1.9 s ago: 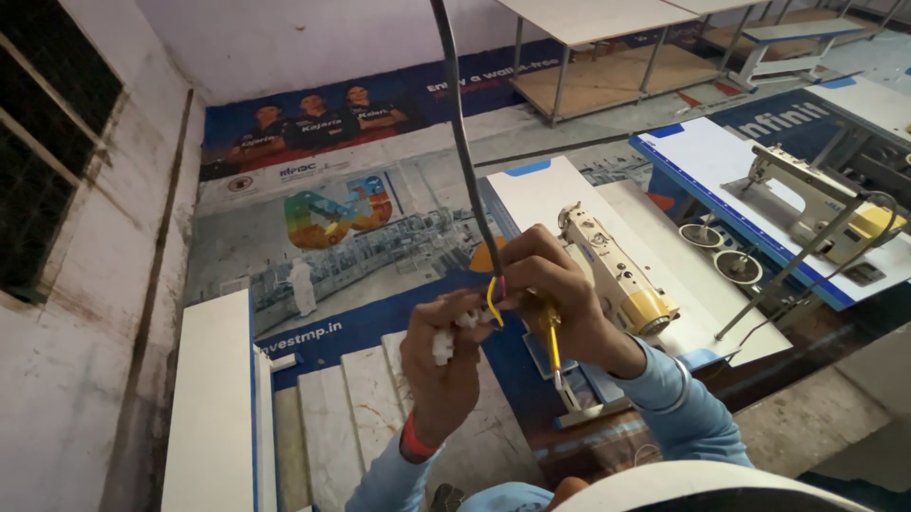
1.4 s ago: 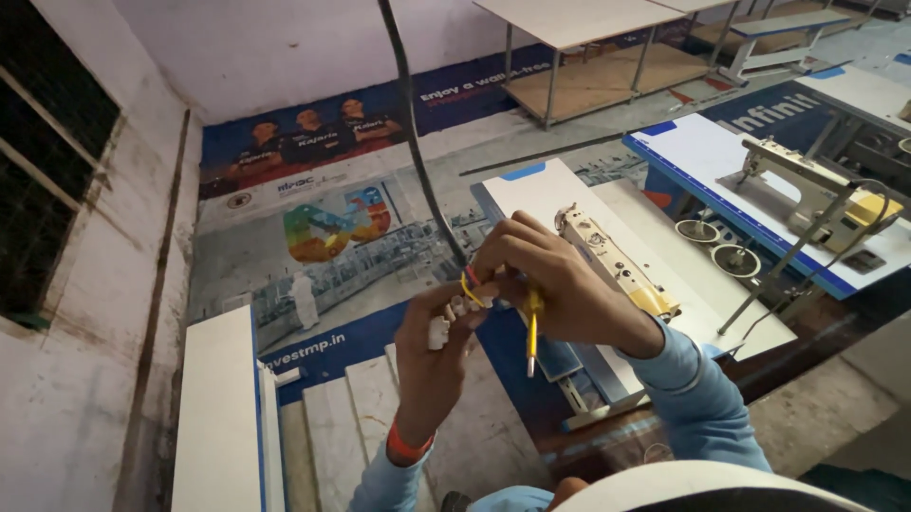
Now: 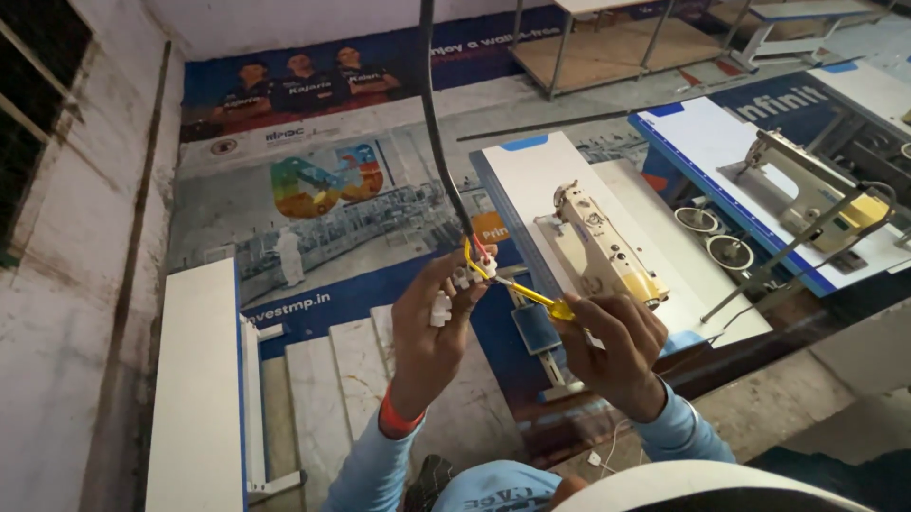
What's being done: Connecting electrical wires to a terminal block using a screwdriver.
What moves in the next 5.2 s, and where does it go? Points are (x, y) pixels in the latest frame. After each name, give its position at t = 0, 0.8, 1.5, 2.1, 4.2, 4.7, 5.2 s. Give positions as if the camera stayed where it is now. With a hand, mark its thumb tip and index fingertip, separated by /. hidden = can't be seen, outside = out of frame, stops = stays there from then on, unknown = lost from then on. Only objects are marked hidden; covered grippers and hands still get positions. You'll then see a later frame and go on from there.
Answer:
yellow screwdriver: (549, 304) (533, 299) (520, 282) (517, 301) (526, 313) (569, 312) (556, 319)
black cable with red and yellow wires: (433, 139) (423, 138) (407, 110) (393, 85) hidden hidden (452, 236)
white terminal block: (460, 279) (451, 276) hidden hidden hidden hidden (470, 301)
white terminal block strip: (440, 310) (438, 305) (462, 311) (450, 313) hidden hidden hidden
left hand: (482, 284)/(477, 249) (471, 278)/(461, 256) (490, 293)/(474, 269) (470, 279)/(463, 258) unknown
right hand: (556, 314)/(571, 293) (533, 313)/(552, 293) (538, 307)/(547, 294) (519, 312)/(520, 310) (549, 325)/(521, 328) (572, 332)/(562, 310) (556, 346)/(547, 328)

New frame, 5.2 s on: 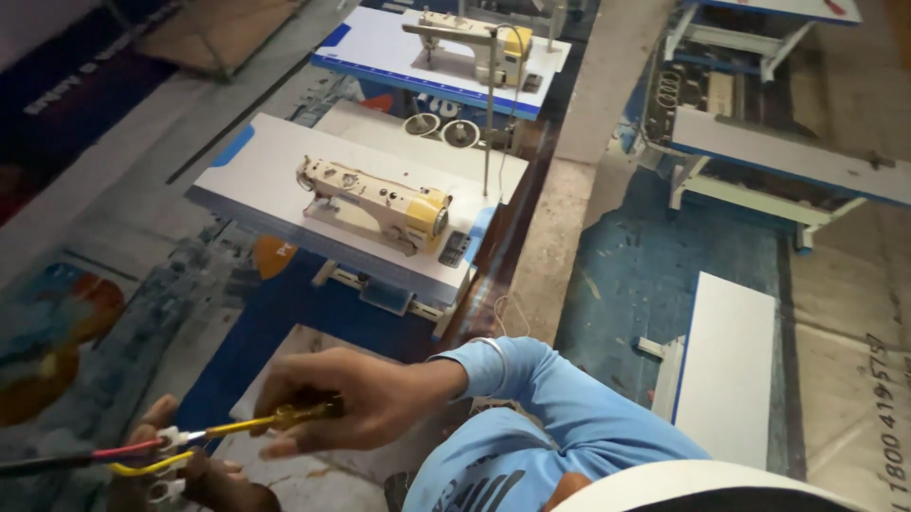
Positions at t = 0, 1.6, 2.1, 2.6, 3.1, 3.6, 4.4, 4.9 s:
yellow screwdriver: (273, 420) (249, 417) (191, 442) (196, 410) (237, 405) (257, 342) (261, 348) (265, 343)
black cable with red and yellow wires: (54, 462) hidden hidden (22, 405) outside outside outside outside
white terminal block: (172, 439) hidden hidden hidden (196, 369) (192, 357) (182, 348) (180, 357)
white terminal block strip: hidden hidden hidden hidden (168, 489) (120, 477) (135, 462) (131, 468)
right hand: (288, 455)/(277, 431) (276, 387)/(280, 438) (219, 453)/(187, 385) (212, 414)/(178, 376) (246, 393)/(222, 378) (249, 373)/(247, 384) (226, 410)/(222, 372) (236, 376)/(229, 363)

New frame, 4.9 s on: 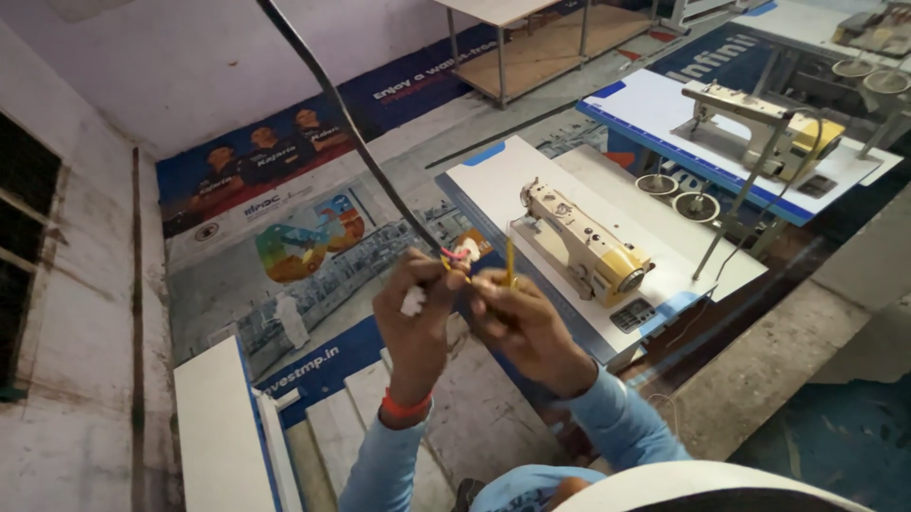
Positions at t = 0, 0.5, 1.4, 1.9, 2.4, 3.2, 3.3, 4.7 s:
yellow screwdriver: (511, 273) (495, 327) (519, 282) (512, 270) (491, 340) (520, 264) (516, 319) (524, 310)
black cable with red and yellow wires: (356, 139) (358, 156) (377, 164) (367, 160) (363, 163) (356, 162) (355, 163) (347, 149)
left hand: (459, 273)/(454, 278) (460, 276)/(451, 293) (461, 278)/(454, 285) (458, 275)/(450, 283) (452, 275)/(444, 289) (453, 277)/(442, 299) stops
right hand: (485, 283)/(482, 274) (461, 299)/(475, 278) (491, 280)/(477, 297) (492, 280)/(480, 286) (462, 301)/(462, 282) (505, 263)/(501, 258) (502, 266)/(493, 248) (478, 275)/(477, 267)

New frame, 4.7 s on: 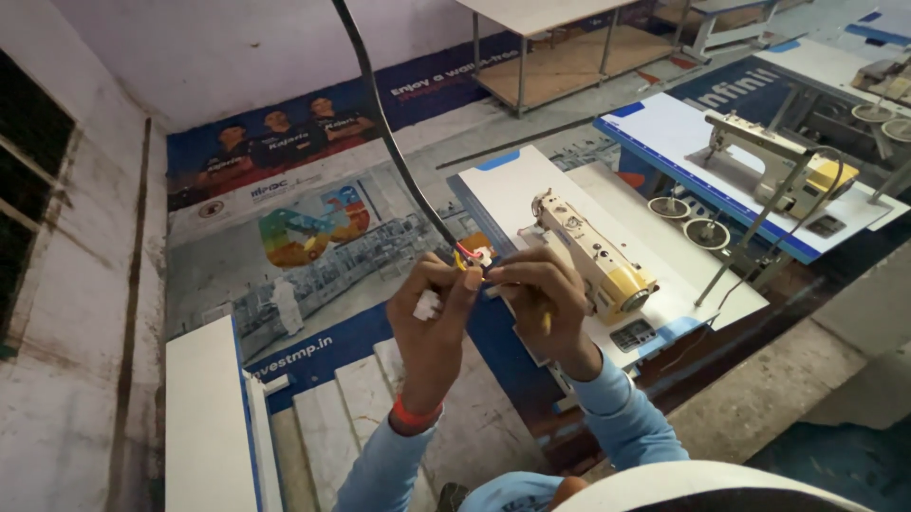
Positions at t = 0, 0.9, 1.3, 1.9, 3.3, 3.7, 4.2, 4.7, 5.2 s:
yellow screwdriver: (545, 316) (544, 306) (537, 312) (519, 329) (547, 294) (537, 333) (516, 345) (508, 333) (506, 326)
black cable with red and yellow wires: (389, 139) (384, 131) (384, 121) (390, 121) (391, 141) (386, 165) (388, 183) (370, 180) (367, 161)
white terminal block: (481, 257) (483, 257) (486, 254) (491, 254) (473, 270) (472, 290) (468, 300) (442, 288) (443, 289)
white terminal block: hidden hidden hidden hidden (454, 281) (449, 305) (446, 322) (442, 312) (441, 312)
white terminal block strip: (427, 304) (428, 308) (431, 306) (434, 303) (418, 331) (413, 337) (406, 350) (417, 370) (417, 369)
left hand: (475, 273)/(463, 293) (474, 277)/(465, 293) (478, 276)/(474, 291) (480, 278)/(476, 293) (459, 289)/(449, 271) (466, 314)/(441, 291) (467, 327)/(440, 304) (442, 319)/(426, 298) (440, 312)/(422, 299)
right hand: (502, 277)/(502, 269) (498, 281)/(498, 264) (497, 273)/(499, 266) (491, 285)/(499, 277) (543, 299)/(536, 277) (538, 335)/(542, 308) (521, 357)/(531, 328) (515, 340)/(512, 319) (516, 326)/(512, 306)

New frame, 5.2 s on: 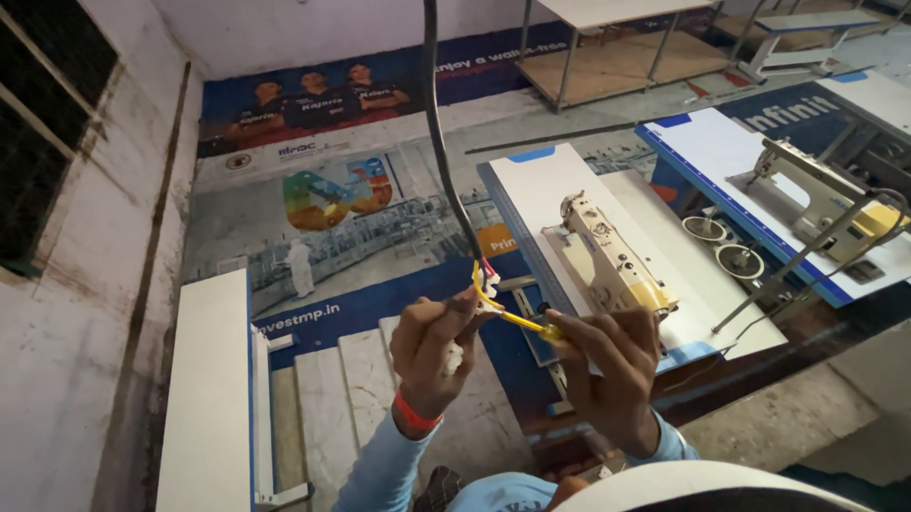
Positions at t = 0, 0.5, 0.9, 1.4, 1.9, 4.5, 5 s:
right hand: (556, 334)/(556, 312) (563, 338)/(556, 312) (558, 341)/(555, 319) (563, 335)/(545, 321) (563, 339)/(557, 309) (559, 357)/(569, 316) (550, 351)/(554, 315)

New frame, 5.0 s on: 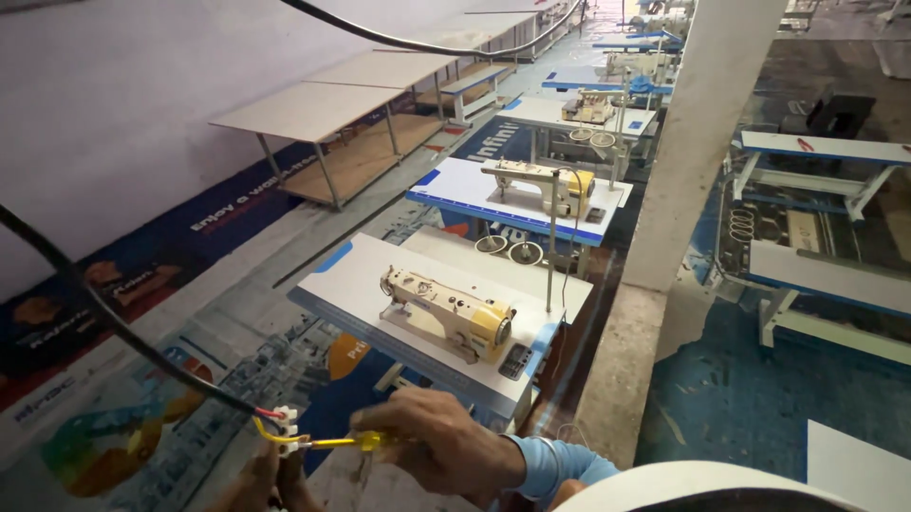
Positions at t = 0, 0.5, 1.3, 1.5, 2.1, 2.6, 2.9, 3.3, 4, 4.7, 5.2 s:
yellow screwdriver: (363, 441) (361, 454) (364, 455) (350, 451) (361, 464) (371, 471) (372, 459) (372, 450) (380, 447) (381, 451) (392, 447)
black cable with red and yellow wires: hidden (92, 375) (111, 344) (112, 345) (125, 382) (137, 390) (143, 374) (144, 366) (172, 371) (180, 370) (180, 374)
white terminal block: hidden (279, 447) (260, 440) (256, 440) (283, 450) (280, 456) (284, 453) (283, 452) (288, 454) (297, 447) (302, 447)
white terminal block: hidden (284, 473) (264, 464) (262, 462) (269, 485) (280, 489) (287, 483) (287, 480) (296, 482) (303, 478) (306, 478)
right hand: (377, 459)/(360, 424) (371, 458)/(362, 430) (312, 443)/(303, 422) (301, 443)/(301, 428) (363, 472)/(349, 443) (382, 478)/(362, 443) (377, 466)/(367, 438) (382, 456)/(355, 426) (381, 462)/(366, 431) (373, 462)/(369, 429) (392, 454)/(384, 432)

